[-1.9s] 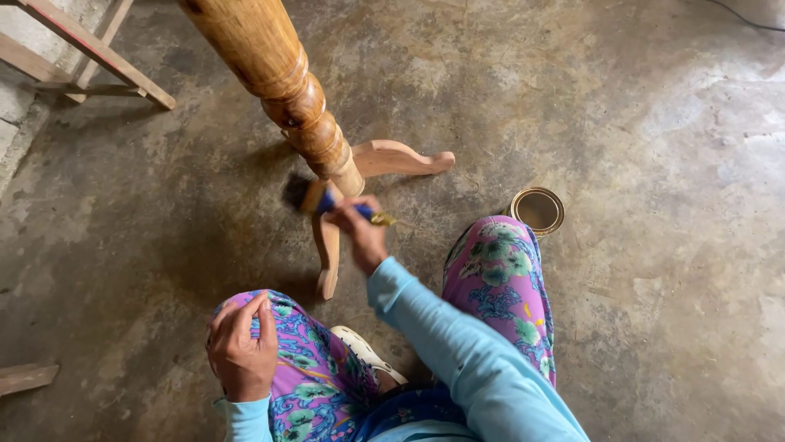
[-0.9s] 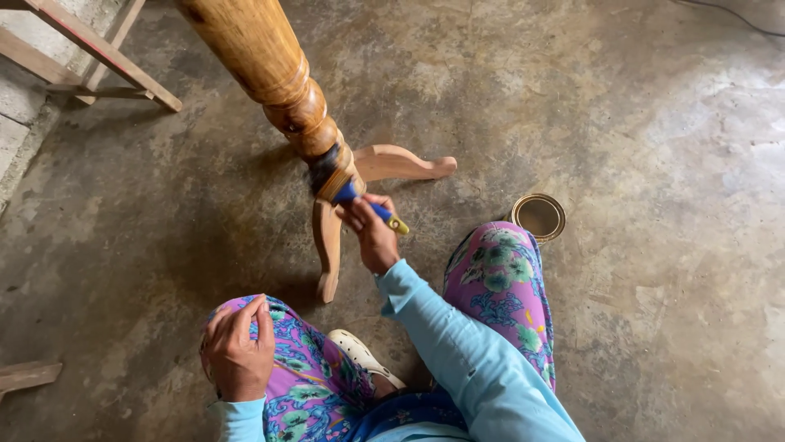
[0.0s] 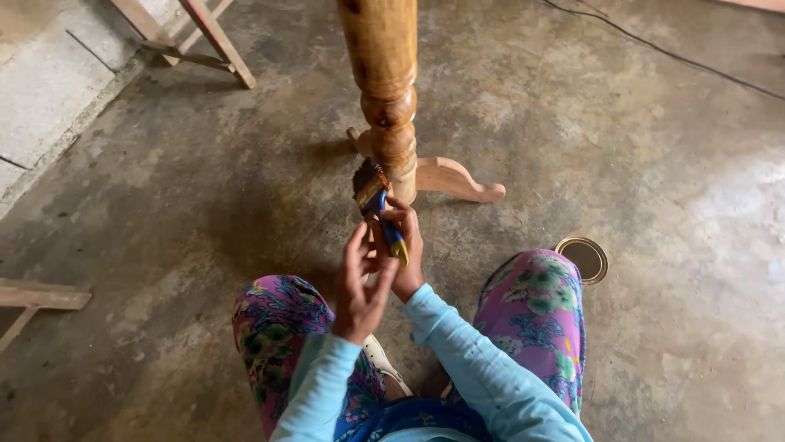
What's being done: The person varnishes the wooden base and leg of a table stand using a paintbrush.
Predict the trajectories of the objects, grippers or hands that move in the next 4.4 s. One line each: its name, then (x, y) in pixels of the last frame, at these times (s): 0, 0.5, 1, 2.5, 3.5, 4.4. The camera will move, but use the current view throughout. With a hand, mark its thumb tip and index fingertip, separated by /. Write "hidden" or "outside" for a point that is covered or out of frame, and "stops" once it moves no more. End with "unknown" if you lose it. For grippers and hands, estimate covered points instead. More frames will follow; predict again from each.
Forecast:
blue-handled paintbrush: (379, 205) (372, 221) (354, 185) (400, 188) (311, 198) (295, 215)
left hand: (392, 262)/(361, 224) (391, 254)/(365, 226) (329, 199)/(339, 190) (380, 206)/(392, 198) (294, 220)/(300, 209) (262, 239)/(278, 227)
right hand: (373, 226)/(384, 214) (372, 256)/(370, 233) (546, 186)/(527, 179) (631, 205)/(627, 201) (507, 176)/(514, 166) (421, 183)/(441, 175)

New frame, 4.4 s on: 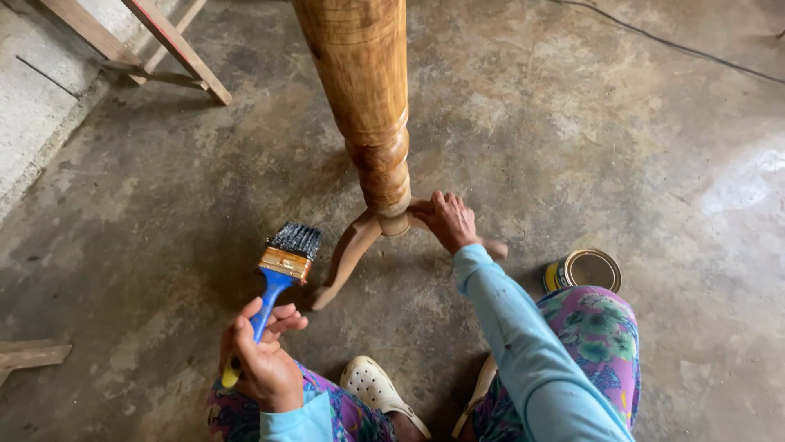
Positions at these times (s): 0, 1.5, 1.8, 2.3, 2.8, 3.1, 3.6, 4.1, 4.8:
blue-handled paintbrush: (276, 284) (405, 251) (385, 236) (412, 231) (342, 268) (401, 252) (371, 235) (406, 219) (399, 216)
wooden three-footed table stand: (380, 157) (365, 167) stops
left hand: (238, 321)/(257, 300) (434, 271)/(428, 270) (410, 252)/(404, 259) (446, 255)/(430, 251) (368, 255)/(345, 252) (428, 269)/(427, 257) (404, 269)/(393, 265) (438, 248)/(440, 241) (433, 239)/(436, 230)
right hand: (414, 217)/(435, 205) (574, 206)/(571, 202) (574, 205)/(570, 203) (571, 205)/(565, 201) (572, 204)/(566, 201) (572, 206)/(565, 202) (582, 209)/(575, 206) (577, 210)/(571, 208) (583, 211)/(577, 208)

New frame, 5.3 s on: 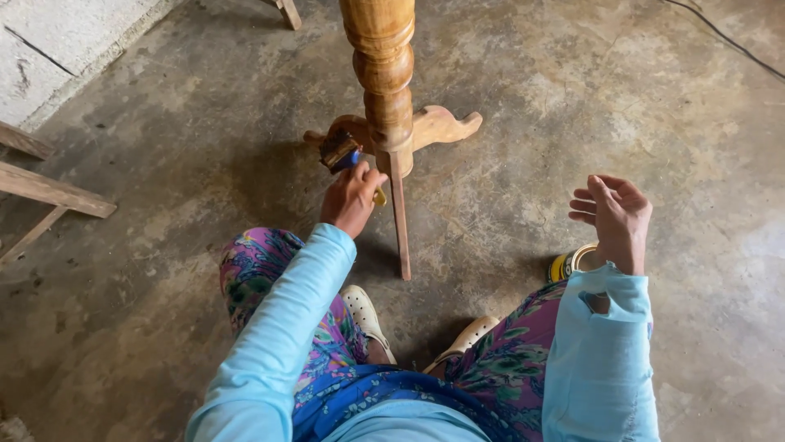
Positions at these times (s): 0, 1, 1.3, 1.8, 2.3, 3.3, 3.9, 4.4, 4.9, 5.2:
blue-handled paintbrush: (350, 161) (420, 167) (326, 170) (419, 153) (402, 169) (392, 161) (362, 159) (379, 160) (387, 161) (393, 167)
left hand: (386, 176)/(382, 184) (436, 203)/(431, 197) (361, 190)/(365, 189) (432, 187)/(440, 186) (411, 204)/(418, 199) (405, 192)/(411, 185) (378, 187)/(387, 184) (393, 189)/(399, 183) (407, 192)/(401, 182) (403, 197)/(413, 192)
right hand: (596, 178)/(591, 178) (594, 179)/(591, 178) (618, 187)/(613, 187) (621, 189)/(619, 190) (620, 190)/(616, 191) (613, 189)/(608, 189) (618, 189)/(613, 189) (619, 190)/(614, 189) (615, 187)/(610, 187) (612, 187)/(609, 187)

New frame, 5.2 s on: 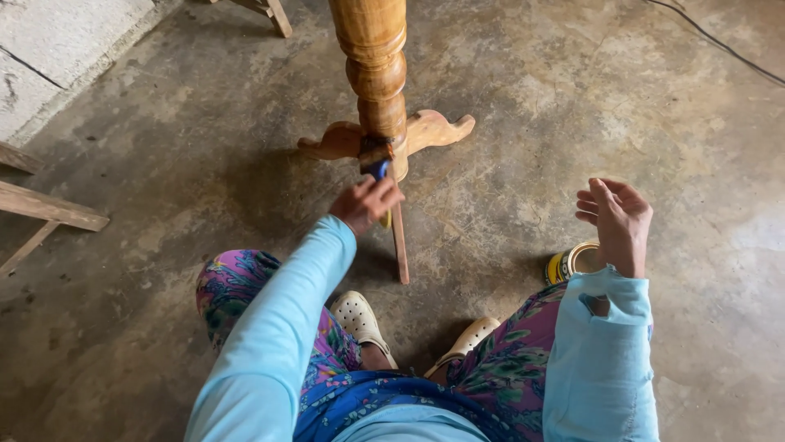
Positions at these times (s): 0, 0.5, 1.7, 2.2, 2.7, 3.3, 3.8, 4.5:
blue-handled paintbrush: (379, 169) (370, 162) (395, 176) (397, 153) (366, 151) (341, 164) (308, 139) (313, 139)
left hand: (391, 200)/(401, 194) (387, 194)/(392, 185) (434, 189)/(434, 169) (413, 149)/(420, 140) (391, 151)/(393, 145) (368, 162)/(375, 153) (297, 132)/(303, 121) (290, 132)/(314, 133)

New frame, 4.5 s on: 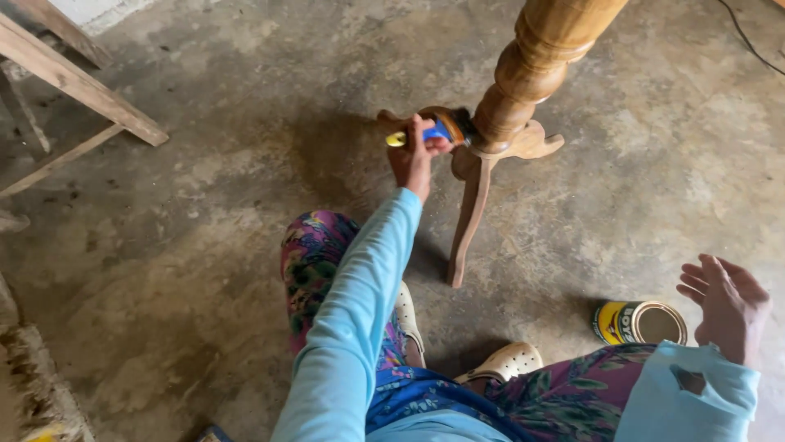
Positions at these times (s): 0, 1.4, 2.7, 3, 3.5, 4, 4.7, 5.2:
blue-handled paintbrush: (434, 131) (446, 143) (533, 190) (498, 180) (497, 197) (467, 182) (471, 176) (426, 159)
left hand: (416, 118)/(435, 124) (419, 129)/(436, 136) (556, 232)/(538, 228) (522, 219)/(506, 217) (520, 236)/(503, 232) (478, 208)/(487, 207) (478, 197)/(459, 190) (446, 172)/(426, 175)
right hand: (710, 259)/(706, 258) (716, 262)/(710, 261) (717, 252)/(703, 249) (718, 251)/(703, 246) (726, 253)/(709, 248) (725, 255)/(710, 250) (709, 255)/(696, 251) (623, 226)/(628, 218)

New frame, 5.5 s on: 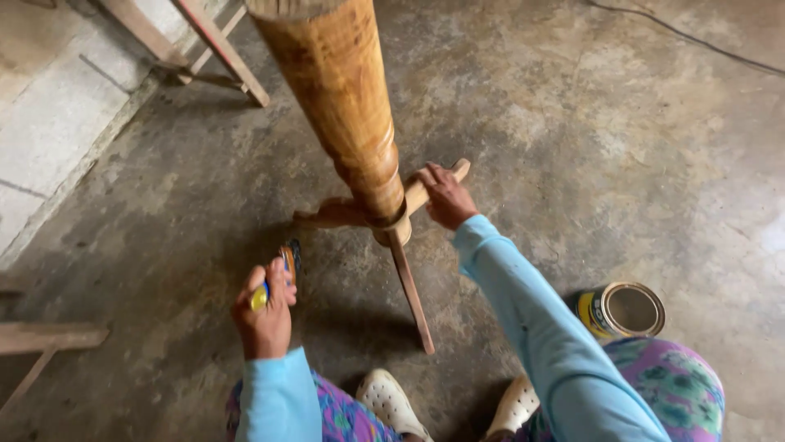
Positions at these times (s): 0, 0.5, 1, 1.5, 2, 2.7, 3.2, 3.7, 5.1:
blue-handled paintbrush: (278, 273) (281, 267) (283, 274) (346, 291) (412, 243) (389, 258) (355, 272) (357, 282) (382, 289)
wooden three-footed table stand: (370, 172) (380, 180) (392, 160) (358, 188) (366, 188) stops
left hand: (277, 262)/(286, 279) (280, 261)/(289, 276) (273, 272)/(285, 283) (368, 308)/(352, 312) (450, 260)/(437, 263) (418, 271)/(402, 276) (382, 263)/(361, 270) (381, 271)/(366, 273) (418, 307)/(403, 313)
right hand: (426, 205)/(417, 175) (421, 216)/(413, 201) (426, 219)/(442, 206) (396, 245)/(409, 242) (574, 231)/(566, 224) (606, 222)/(601, 213) (603, 221)/(598, 211) (598, 222)/(595, 211) (469, 286)/(452, 282)

